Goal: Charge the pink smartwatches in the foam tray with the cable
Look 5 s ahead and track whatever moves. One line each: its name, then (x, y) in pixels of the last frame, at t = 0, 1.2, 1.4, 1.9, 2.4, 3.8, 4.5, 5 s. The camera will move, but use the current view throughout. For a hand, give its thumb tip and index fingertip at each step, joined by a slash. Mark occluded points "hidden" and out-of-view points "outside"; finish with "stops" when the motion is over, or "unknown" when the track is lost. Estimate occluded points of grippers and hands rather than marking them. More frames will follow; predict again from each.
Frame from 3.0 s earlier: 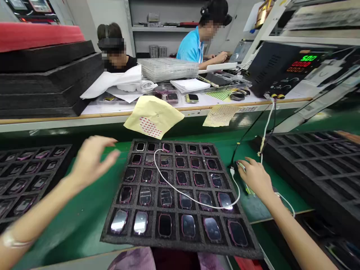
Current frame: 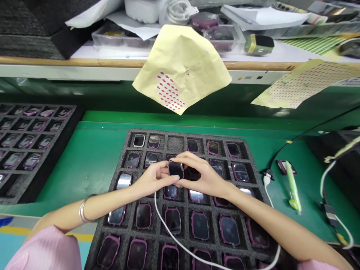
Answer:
white charging cable with black dock: (200, 259) (208, 266) (210, 267) (212, 267) (211, 269) stops
pink smartwatch: (176, 170) (176, 176) (176, 180) (173, 177) (172, 180) (172, 185) (172, 179) (175, 179)
left hand: (180, 177)/(182, 169) (178, 182)/(178, 178) (178, 183)/(182, 180) (176, 178)/(174, 177) (177, 179)/(174, 175) (176, 189)/(174, 186) (175, 178)/(173, 175) (179, 189)/(177, 177)
right hand: (176, 180)/(170, 161) (176, 181)/(171, 165) (179, 189)/(171, 168) (177, 189)/(169, 164) (176, 182)/(168, 167) (182, 187)/(173, 175) (174, 186)/(168, 165) (176, 182)/(175, 168)

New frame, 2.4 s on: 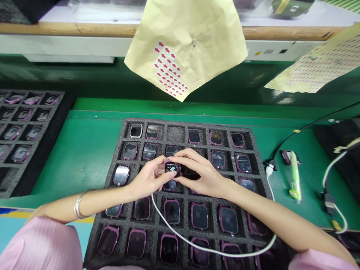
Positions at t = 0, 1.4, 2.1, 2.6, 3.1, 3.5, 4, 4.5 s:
pink smartwatch: (172, 170) (173, 177) (171, 169) (177, 169) (178, 168) (173, 167) (172, 172) (172, 172)
left hand: (178, 172)/(174, 167) (177, 183)/(175, 179) (175, 171)/(173, 167) (180, 182)/(178, 169) (178, 177)/(179, 168) (178, 174)/(176, 167) (176, 177)/(174, 172) (176, 177)/(173, 173)
right hand: (177, 174)/(168, 159) (183, 181)/(174, 169) (174, 179)/(168, 158) (176, 175)/(175, 160) (178, 176)/(176, 156) (174, 175)/(170, 159) (172, 181)/(169, 162) (171, 179)/(169, 161)

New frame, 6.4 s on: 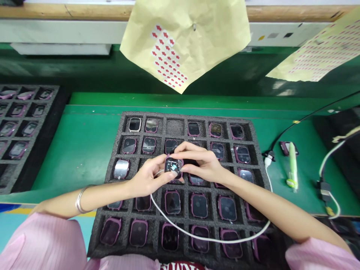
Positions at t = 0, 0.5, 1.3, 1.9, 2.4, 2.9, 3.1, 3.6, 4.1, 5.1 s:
white charging cable with black dock: (208, 239) (207, 238) (204, 239) (203, 238) (205, 241) (211, 230) (219, 243) (229, 247) (222, 243) (214, 241)
pink smartwatch: (173, 167) (174, 160) (165, 160) (167, 154) (169, 162) (232, 144) (284, 126) (275, 131) (266, 137) (266, 137)
pink smartwatch: (193, 129) (193, 129) (193, 129) (193, 129) (193, 129) (193, 129) (193, 129) (193, 129) (203, 130) (179, 163)
left hand: (176, 173)/(177, 167) (179, 171)/(176, 163) (170, 169)/(166, 166) (164, 153)/(173, 161) (173, 169)/(169, 165) (176, 173)/(179, 168) (182, 168)/(178, 174) (189, 156)/(178, 164) (186, 159)/(185, 155) (189, 168)/(185, 166)
right hand: (182, 168)/(171, 156) (175, 167)/(171, 151) (168, 165)/(162, 150) (171, 149)/(163, 144) (172, 173)/(164, 151) (218, 155)/(219, 135) (267, 132)/(271, 120) (221, 132)/(215, 124) (199, 139)/(198, 124) (182, 171)/(175, 156)

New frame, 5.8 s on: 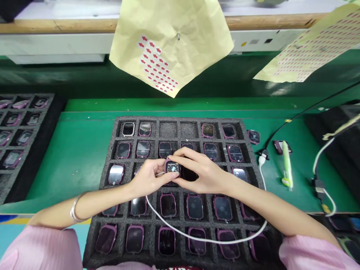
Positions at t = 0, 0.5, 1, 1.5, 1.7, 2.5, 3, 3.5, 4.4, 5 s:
white charging cable with black dock: (207, 241) (208, 238) (210, 241) (206, 242) (206, 241) (206, 239) (210, 228) outside (217, 257) (216, 257)
pink smartwatch: (173, 169) (192, 129) stops
pink smartwatch: (208, 130) (208, 130) (208, 130) (173, 162) (173, 163) (171, 165) (210, 124) (211, 129) stops
pink smartwatch: (229, 131) (229, 131) (229, 131) (229, 131) (229, 131) (229, 131) (229, 132) (229, 133) (190, 167) (188, 175)
left hand: (179, 174)/(175, 172) (180, 172)/(179, 162) (181, 175)/(182, 168) (180, 169)/(181, 162) (179, 168)/(179, 163) (178, 171)/(177, 168) (177, 168)/(175, 160) (199, 192)/(192, 178) (197, 179)/(196, 169) (194, 182)/(193, 177)
right hand: (176, 175)/(167, 161) (190, 135)/(188, 122) (208, 137)/(210, 126) (176, 168)/(170, 154) (176, 169)/(169, 154) (173, 172)/(168, 155) (203, 133)/(205, 120) (230, 140)/(231, 132) (188, 177)/(184, 160) (186, 183)/(183, 164)

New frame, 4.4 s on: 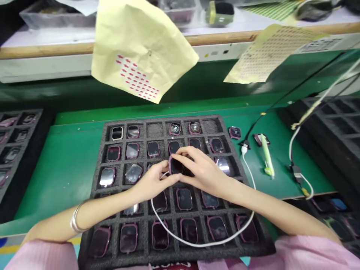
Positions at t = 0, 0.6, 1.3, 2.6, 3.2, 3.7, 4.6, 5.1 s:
white charging cable with black dock: (202, 245) (201, 244) (202, 242) (205, 239) (201, 244) (199, 238) (203, 242) (203, 242)
pink smartwatch: (175, 166) (174, 173) (175, 174) (210, 126) stops
pink smartwatch: (217, 146) (217, 146) (217, 146) (217, 146) (174, 169) (172, 169) (175, 171) (175, 173)
left hand: (182, 176)/(182, 167) (179, 178)/(179, 174) (179, 180)/(179, 176) (180, 184)/(178, 176) (182, 179)/(180, 175) (179, 175)/(178, 178) (180, 178)/(181, 177) (180, 181)/(178, 181)
right hand: (175, 175)/(169, 159) (173, 181)/(168, 163) (173, 184)/(170, 163) (215, 152)/(210, 142) (173, 175)/(167, 162) (201, 244)/(172, 242) (176, 180)/(171, 161) (175, 180)/(172, 163)

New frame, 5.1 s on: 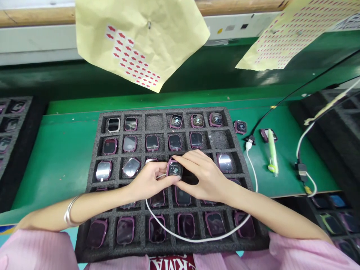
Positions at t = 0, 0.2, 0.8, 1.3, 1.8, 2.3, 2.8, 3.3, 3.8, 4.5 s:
pink smartwatch: (175, 170) (174, 170) (174, 170) (176, 170) (227, 140) (225, 139) stops
pink smartwatch: (197, 140) (197, 140) (197, 140) (197, 140) (197, 140) (198, 140) (172, 165) (172, 168) stops
left hand: (180, 177)/(178, 177) (179, 176)/(177, 177) (179, 175)/(179, 175) (180, 176)/(178, 176) (183, 180)/(184, 173) (182, 181)/(182, 170) (178, 171)/(179, 165) (178, 174)/(178, 171) stops
right hand: (175, 176)/(172, 158) (175, 176)/(171, 158) (173, 179)/(171, 156) (172, 181)/(172, 160) (223, 145)/(223, 132) (196, 147)/(198, 134) (173, 171)/(169, 158) (172, 175)/(171, 162) (171, 177)/(171, 162) (171, 179)/(173, 164)

